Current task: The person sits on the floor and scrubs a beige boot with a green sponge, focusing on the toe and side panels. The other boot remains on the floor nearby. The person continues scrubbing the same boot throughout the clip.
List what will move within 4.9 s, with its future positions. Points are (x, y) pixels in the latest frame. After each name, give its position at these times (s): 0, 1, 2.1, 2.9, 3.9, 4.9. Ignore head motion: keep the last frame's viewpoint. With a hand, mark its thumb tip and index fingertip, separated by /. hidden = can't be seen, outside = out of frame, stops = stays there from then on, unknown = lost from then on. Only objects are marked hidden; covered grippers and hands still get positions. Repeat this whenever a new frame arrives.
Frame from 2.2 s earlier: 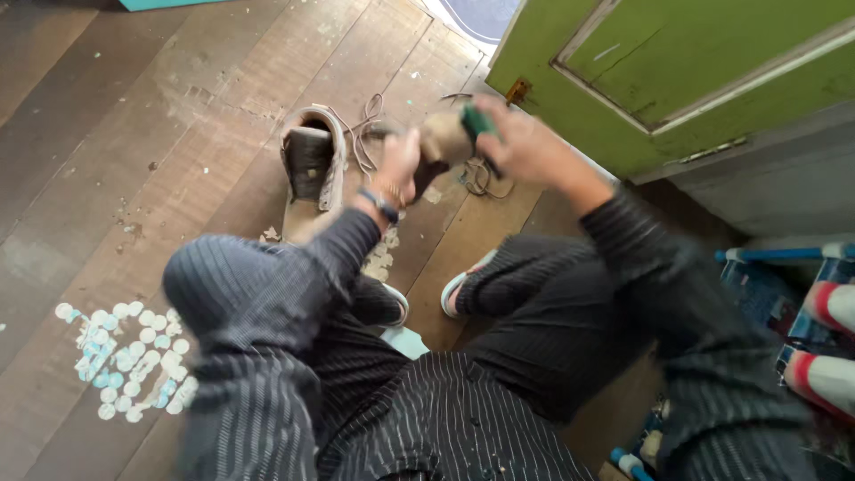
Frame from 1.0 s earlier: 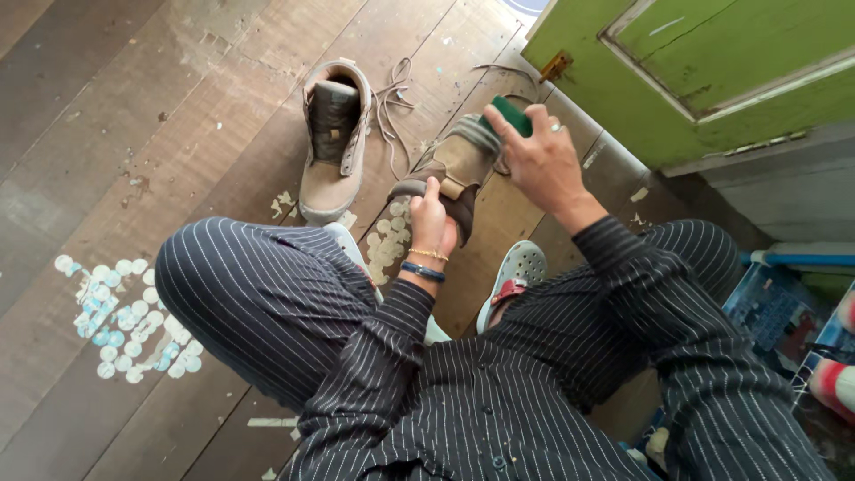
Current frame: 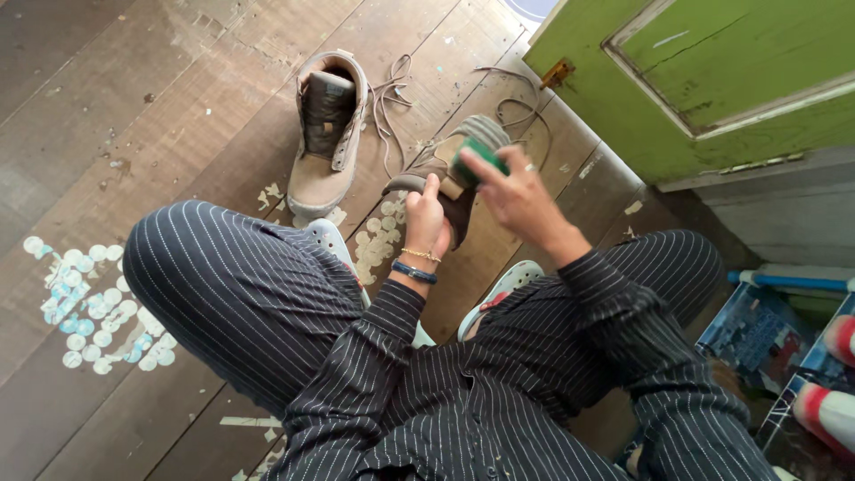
green scrub brush: (478, 163) (483, 164) (539, 127) (499, 153) (492, 156) (476, 176)
right hand: (483, 190)/(468, 153) (486, 191)/(477, 152) (529, 154)/(530, 111) (495, 177)/(493, 138) (490, 187)/(479, 148) (479, 204)/(471, 165)

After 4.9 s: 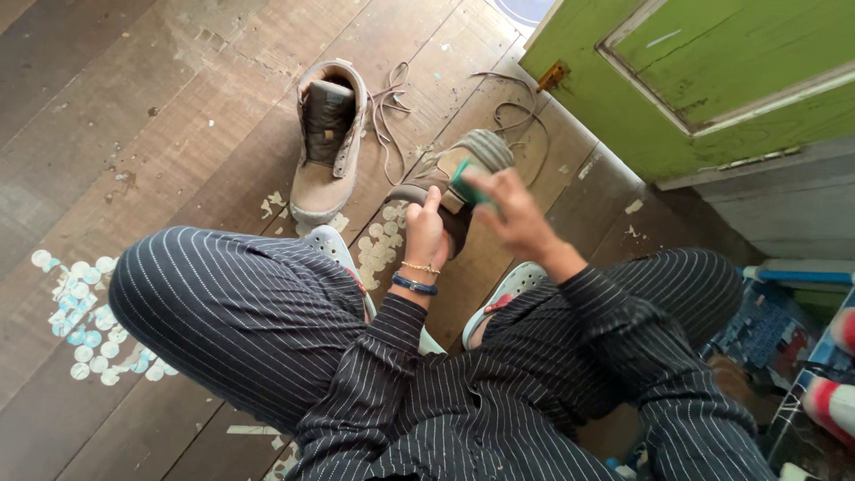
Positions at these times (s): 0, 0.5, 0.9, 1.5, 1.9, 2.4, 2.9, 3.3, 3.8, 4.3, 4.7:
green scrub brush: (472, 184) (515, 143) (476, 185) (478, 184) (515, 146) (528, 141) (490, 165) (464, 193) (529, 137) (503, 154) (466, 198)
right hand: (476, 212)/(467, 174) (510, 171)/(511, 131) (477, 210)/(462, 176) (476, 212)/(464, 174) (509, 173)/(511, 131) (519, 167)/(517, 127) (489, 191)/(474, 160) (468, 217)/(455, 183) (520, 162)/(523, 121) (497, 181)/(493, 141) (467, 221)/(458, 183)

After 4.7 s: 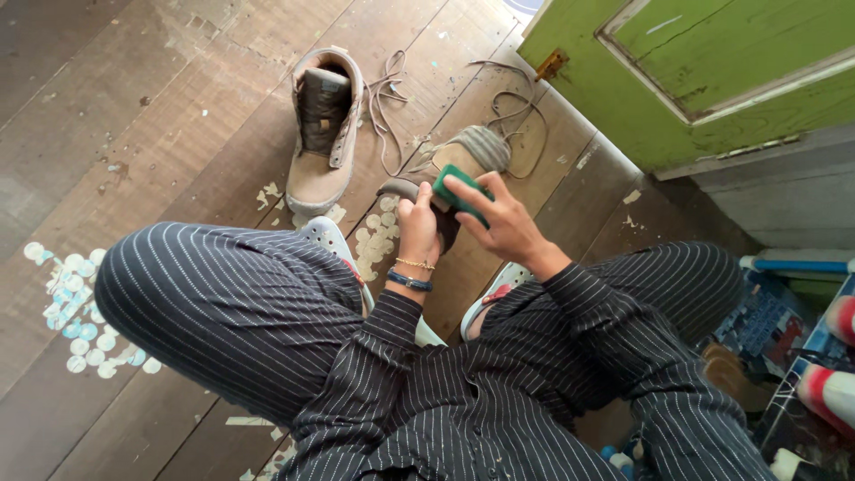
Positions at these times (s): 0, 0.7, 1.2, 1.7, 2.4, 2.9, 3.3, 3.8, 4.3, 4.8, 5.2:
green scrub brush: (462, 191) (461, 186) (468, 173) (528, 131) (509, 144) (486, 154) (459, 189) (527, 134) (482, 159) (461, 188) (524, 132)
right hand: (463, 215)/(454, 176) (459, 211)/(452, 172) (466, 201)/(463, 161) (514, 152)/(522, 112) (499, 168)/(503, 127) (480, 185)/(471, 148) (460, 216)/(451, 176) (516, 154)/(523, 115) (478, 192)/(470, 155) (461, 215)/(448, 179) (512, 154)/(516, 114)

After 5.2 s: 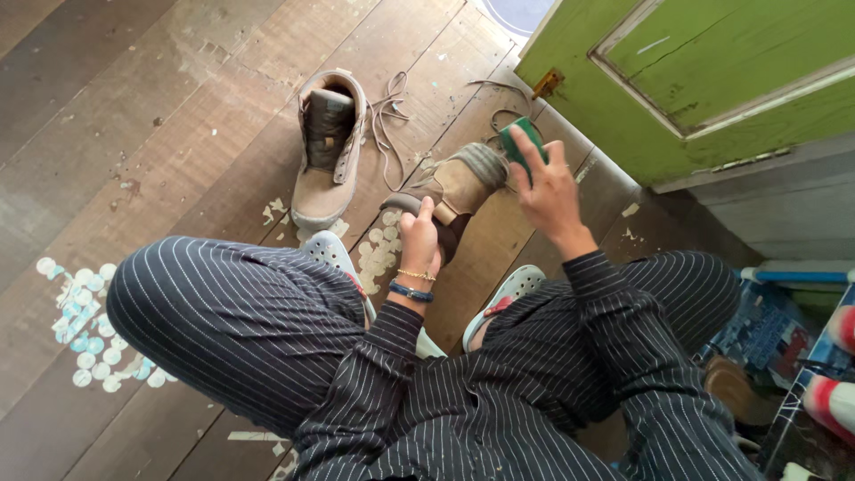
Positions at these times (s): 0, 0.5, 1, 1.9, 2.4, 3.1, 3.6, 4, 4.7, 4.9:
green scrub brush: (522, 144) (503, 160) (471, 191) (516, 150) (478, 179) (477, 180) (520, 162) (474, 200) (472, 208) (529, 169)
left hand: (428, 196)/(435, 202) (429, 197)/(437, 197) (426, 197)/(434, 196) (427, 194)/(436, 202) (425, 197)/(433, 201) (426, 195)/(435, 193) (440, 201)/(430, 183) (442, 199)/(433, 179) (429, 199)/(430, 186) (426, 198)/(425, 186)
right hand: (511, 165)/(514, 127) (494, 185)/(488, 150) (468, 216)/(456, 179) (505, 171)/(507, 131) (472, 207)/(465, 170) (473, 206)/(464, 169) (526, 166)/(529, 132) (474, 226)/(465, 189) (471, 230)/(459, 195) (520, 190)/(519, 157)

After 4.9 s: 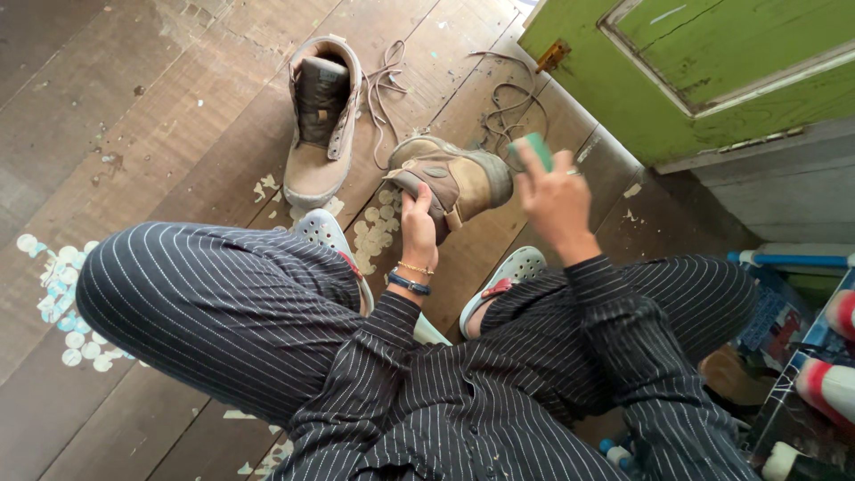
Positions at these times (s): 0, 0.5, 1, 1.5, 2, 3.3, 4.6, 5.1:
beige boot: (448, 179) (446, 176) (441, 182) (431, 177) stops
green scrub brush: (529, 155) (469, 203) (474, 198) (499, 166) (522, 160) (523, 156) (515, 164) (492, 175)
left hand: (420, 184)/(420, 170) (425, 186)/(427, 176) (455, 209)/(455, 206) (437, 209)/(435, 195) (435, 212)/(432, 203) (435, 208)/(430, 198) (432, 206)/(428, 194) (430, 217)/(428, 214)
right hand: (519, 176)/(519, 141) (470, 226)/(460, 188) (479, 222)/(468, 188) (503, 184)/(501, 148) (510, 180)/(506, 151) (512, 178)/(509, 142) (506, 186)/(512, 146) (487, 202)/(482, 166)

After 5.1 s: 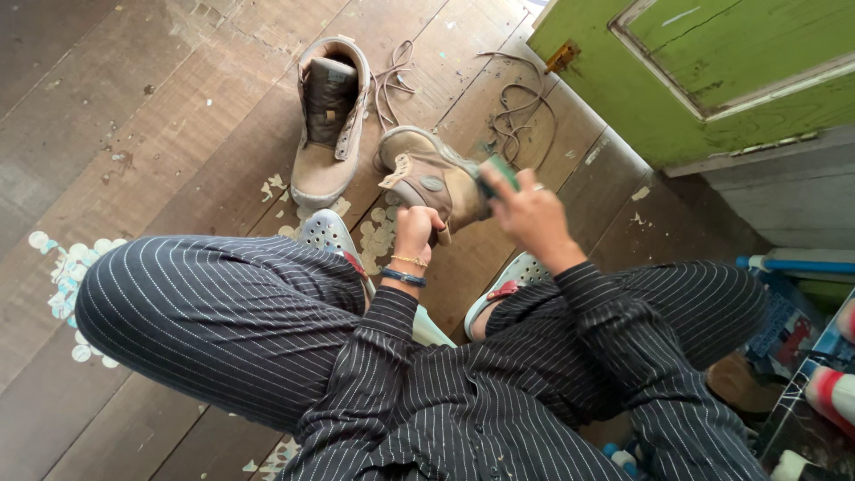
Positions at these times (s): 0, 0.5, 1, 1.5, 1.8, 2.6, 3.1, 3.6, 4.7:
green scrub brush: (498, 178) (477, 194) (469, 191) (497, 163) (475, 181) (516, 163) (482, 176) (467, 188) (496, 166)
right hand: (493, 205)/(488, 168) (477, 217)/(467, 184) (472, 210)/(460, 180) (495, 178)/(494, 147) (475, 199)/(466, 171) (508, 180)/(506, 151) (480, 192)/(474, 164) (469, 205)/(459, 177) (491, 179)/(492, 149)

